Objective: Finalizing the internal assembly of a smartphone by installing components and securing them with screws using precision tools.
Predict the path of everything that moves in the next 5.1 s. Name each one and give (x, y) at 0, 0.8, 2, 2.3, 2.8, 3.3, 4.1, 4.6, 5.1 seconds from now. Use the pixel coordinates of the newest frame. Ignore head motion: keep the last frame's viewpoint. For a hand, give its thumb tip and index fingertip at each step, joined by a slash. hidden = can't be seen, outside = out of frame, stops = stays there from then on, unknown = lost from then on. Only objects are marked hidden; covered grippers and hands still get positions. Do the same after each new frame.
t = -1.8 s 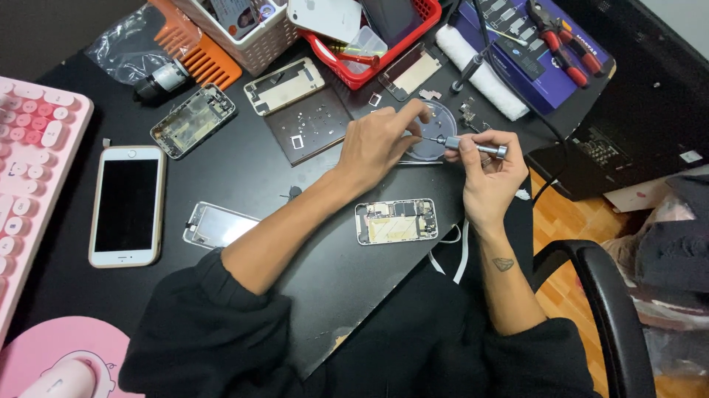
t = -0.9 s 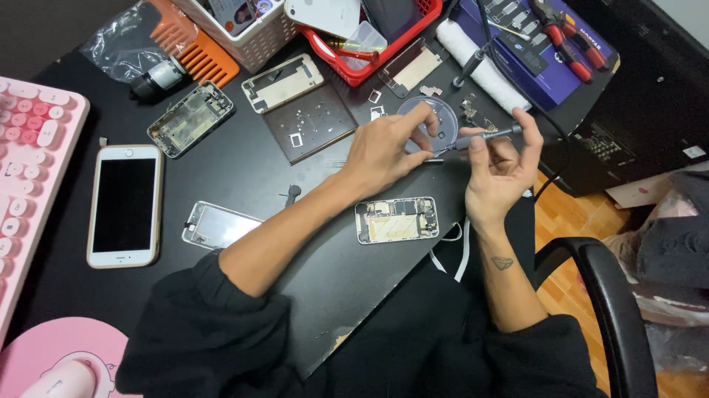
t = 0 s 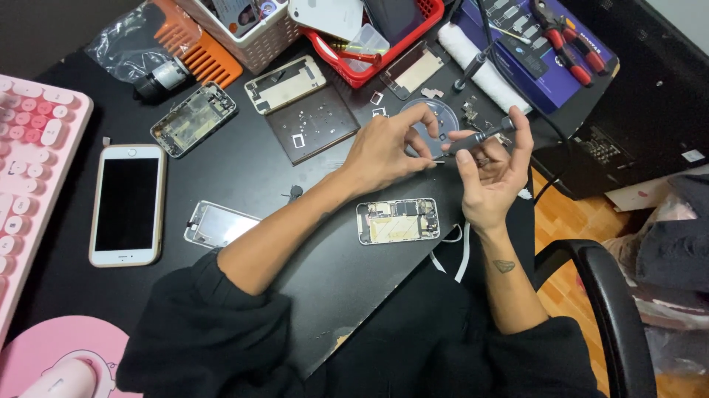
silver precision screwdriver: (473, 140) (482, 181) (450, 196) stops
left hand: (426, 168)/(435, 139) (422, 209)/(439, 176) (426, 208)/(426, 188) stops
right hand: (458, 149)/(518, 108) (463, 187)/(520, 144) (440, 201)/(460, 172) (438, 203)/(461, 180) (444, 196)/(466, 171) (442, 201)/(466, 181) (439, 199)/(465, 176) (437, 205)/(454, 183) (444, 198)/(463, 175)

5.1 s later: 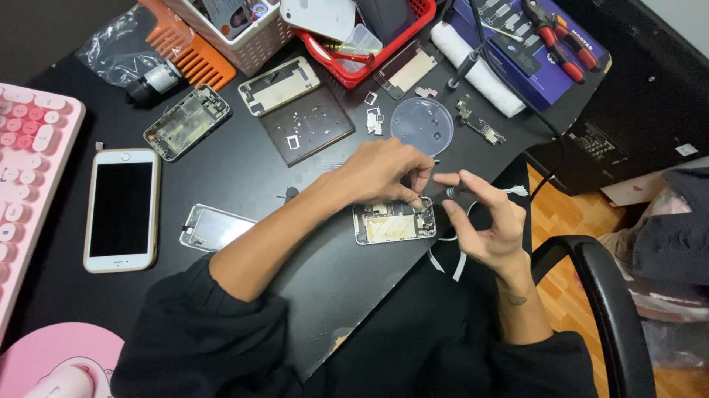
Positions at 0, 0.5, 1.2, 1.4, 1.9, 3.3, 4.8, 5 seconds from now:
silver precision screwdriver: (445, 196) (445, 197) (445, 196) (447, 199) (444, 198) (479, 173) (454, 108) (461, 120)
left hand: (421, 208)/(418, 192) (421, 208)/(418, 194) (420, 208)/(418, 192) (420, 208)/(418, 193) (420, 209)/(417, 194) (420, 186)/(410, 171) (363, 217)/(365, 181) (386, 167)/(385, 149)
right hand: (439, 198)/(456, 174) (436, 199)/(454, 175) (434, 200)/(454, 177) (434, 201)/(462, 183) (431, 205)/(449, 182) (461, 180)/(504, 147) (444, 110)/(490, 74) (446, 125)/(497, 89)

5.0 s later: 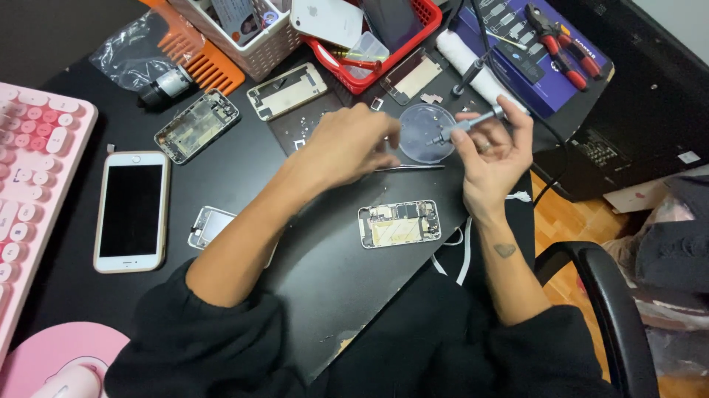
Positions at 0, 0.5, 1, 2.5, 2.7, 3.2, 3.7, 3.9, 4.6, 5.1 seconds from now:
silver precision screwdriver: (466, 125) (463, 147) (464, 146) (453, 158) (448, 165) (431, 178) (421, 185) (404, 193) (393, 196) (381, 198)
left hand: (392, 170)/(391, 153) (411, 174)/(403, 166) (407, 170)/(405, 166) (405, 180)/(404, 177) (405, 179)/(403, 177) (397, 202)/(395, 195) (378, 219)/(395, 179) (360, 224)/(359, 189) (363, 220)/(355, 205) (362, 218)/(355, 204)
right hand: (452, 130)/(503, 95) (454, 151)/(503, 120) (457, 149)/(504, 119) (443, 165)/(494, 131) (437, 172)/(489, 140) (423, 186)/(465, 145) (411, 195)/(447, 157) (398, 201)/(425, 167) (387, 201)/(403, 176) (381, 202)/(377, 181)

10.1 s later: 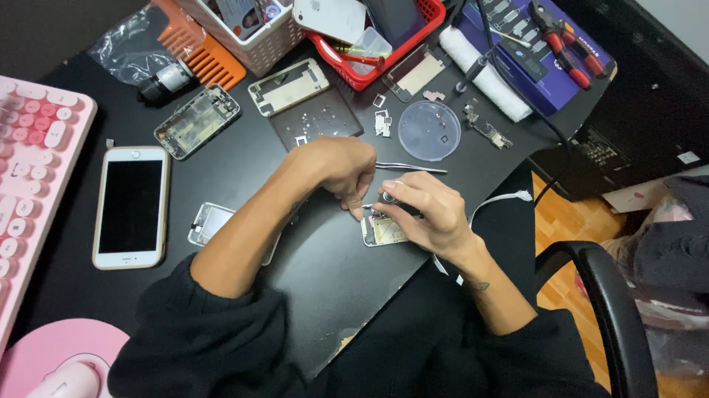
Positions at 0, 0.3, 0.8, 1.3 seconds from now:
silver precision screwdriver: (384, 198) (456, 161) (421, 222) (425, 221)
left hand: (357, 216)/(354, 202) (358, 217)/(360, 199) (376, 249)/(365, 200) (384, 250)/(373, 209)
right hand: (381, 204)/(383, 186) (447, 174)/(448, 138) (396, 245)/(398, 187) (397, 249)/(393, 188)

